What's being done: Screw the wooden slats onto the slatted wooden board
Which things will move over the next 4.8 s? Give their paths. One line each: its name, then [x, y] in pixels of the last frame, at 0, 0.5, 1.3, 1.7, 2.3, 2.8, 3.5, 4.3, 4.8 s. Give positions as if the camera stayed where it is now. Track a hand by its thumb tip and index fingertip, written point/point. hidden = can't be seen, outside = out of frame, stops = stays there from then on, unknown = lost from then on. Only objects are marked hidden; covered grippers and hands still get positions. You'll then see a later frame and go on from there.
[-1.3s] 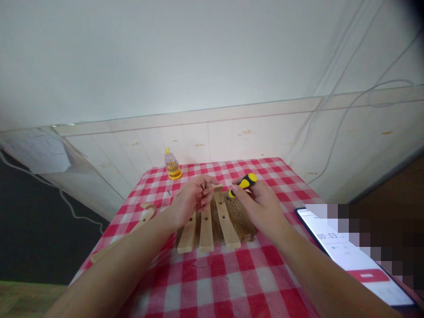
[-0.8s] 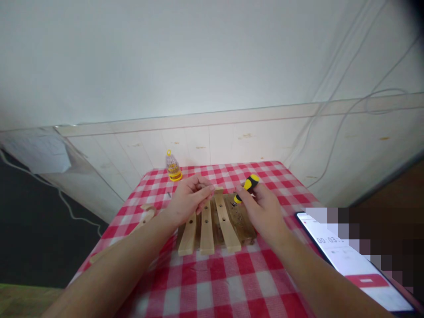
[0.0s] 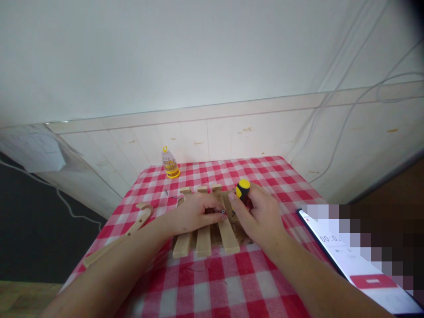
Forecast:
yellow and black screwdriver: [241, 193] [241, 190] [238, 192] [234, 189] [229, 192] [231, 191] [225, 190] [231, 187] [232, 188]
right hand: [232, 196]/[241, 205] [234, 190]/[233, 192] [229, 192]/[232, 197] [228, 192]/[224, 190] [223, 200]/[223, 192] [226, 200]/[223, 195] [225, 198]/[220, 194] [223, 196]/[225, 187] [222, 197]/[227, 192]

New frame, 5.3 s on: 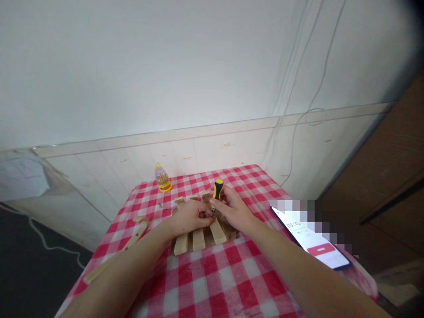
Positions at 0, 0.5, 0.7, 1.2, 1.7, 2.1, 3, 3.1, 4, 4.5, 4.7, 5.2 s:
yellow and black screwdriver: [217, 193] [213, 191] [211, 194] [210, 196] [216, 194] [217, 195] [210, 199] [210, 196] [216, 193] [215, 196] [216, 194] [219, 196]
right hand: [211, 199]/[213, 196] [211, 198]/[212, 193] [213, 198]/[209, 196] [212, 201]/[207, 196] [213, 197]/[210, 202] [211, 202]/[207, 204] [212, 206]/[205, 203] [210, 207]/[207, 200] [213, 197]/[209, 199] [213, 201]/[211, 199] [211, 203]/[213, 198] [210, 204]/[216, 201]

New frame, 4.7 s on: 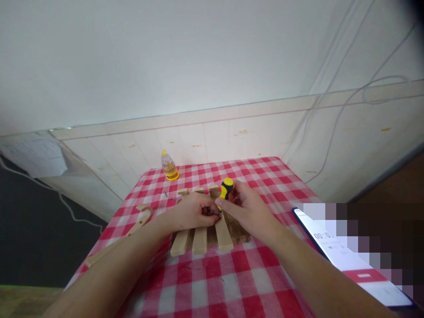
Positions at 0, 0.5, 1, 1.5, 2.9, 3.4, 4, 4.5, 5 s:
yellow and black screwdriver: [225, 193] [228, 195] [219, 195] [224, 196] [216, 196] [218, 198] [225, 197] [225, 196] [223, 192]
right hand: [217, 202]/[221, 196] [216, 203]/[223, 200] [217, 204]/[216, 194] [219, 202]/[217, 200] [219, 205]/[210, 197] [214, 207]/[213, 208] [213, 205]/[218, 199] [218, 201]/[222, 197] [219, 200]/[223, 198]

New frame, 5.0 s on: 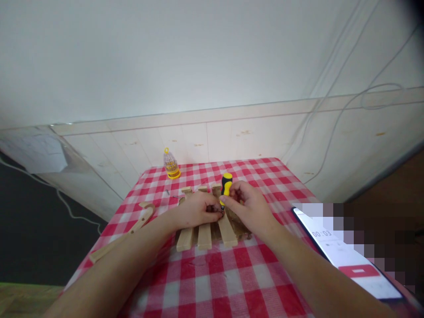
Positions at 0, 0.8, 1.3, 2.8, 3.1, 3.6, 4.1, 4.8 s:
yellow and black screwdriver: [226, 189] [225, 190] [233, 195] [224, 189] [229, 192] [221, 191] [226, 190] [229, 190]
right hand: [222, 196]/[226, 195] [224, 195]/[220, 189] [224, 196]/[219, 192] [223, 196]/[217, 193] [219, 201]/[224, 193] [222, 198]/[218, 194] [219, 200]/[222, 199] [221, 201]/[219, 194]

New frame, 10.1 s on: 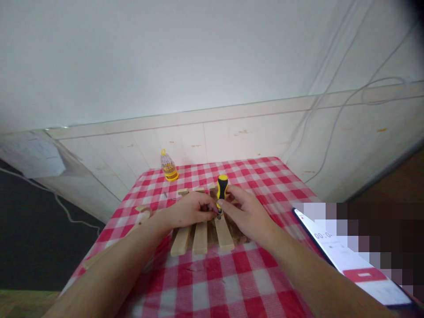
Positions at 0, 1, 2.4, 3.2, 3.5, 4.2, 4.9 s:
yellow and black screwdriver: [221, 191] [222, 195] [224, 192] [223, 194] [222, 194] [225, 196] [228, 198]
right hand: [220, 202]/[214, 196] [222, 204]/[217, 193] [218, 203]/[216, 200] [217, 204]/[221, 201] [220, 203]/[217, 199] [216, 204]/[222, 198] [217, 203]/[222, 200]

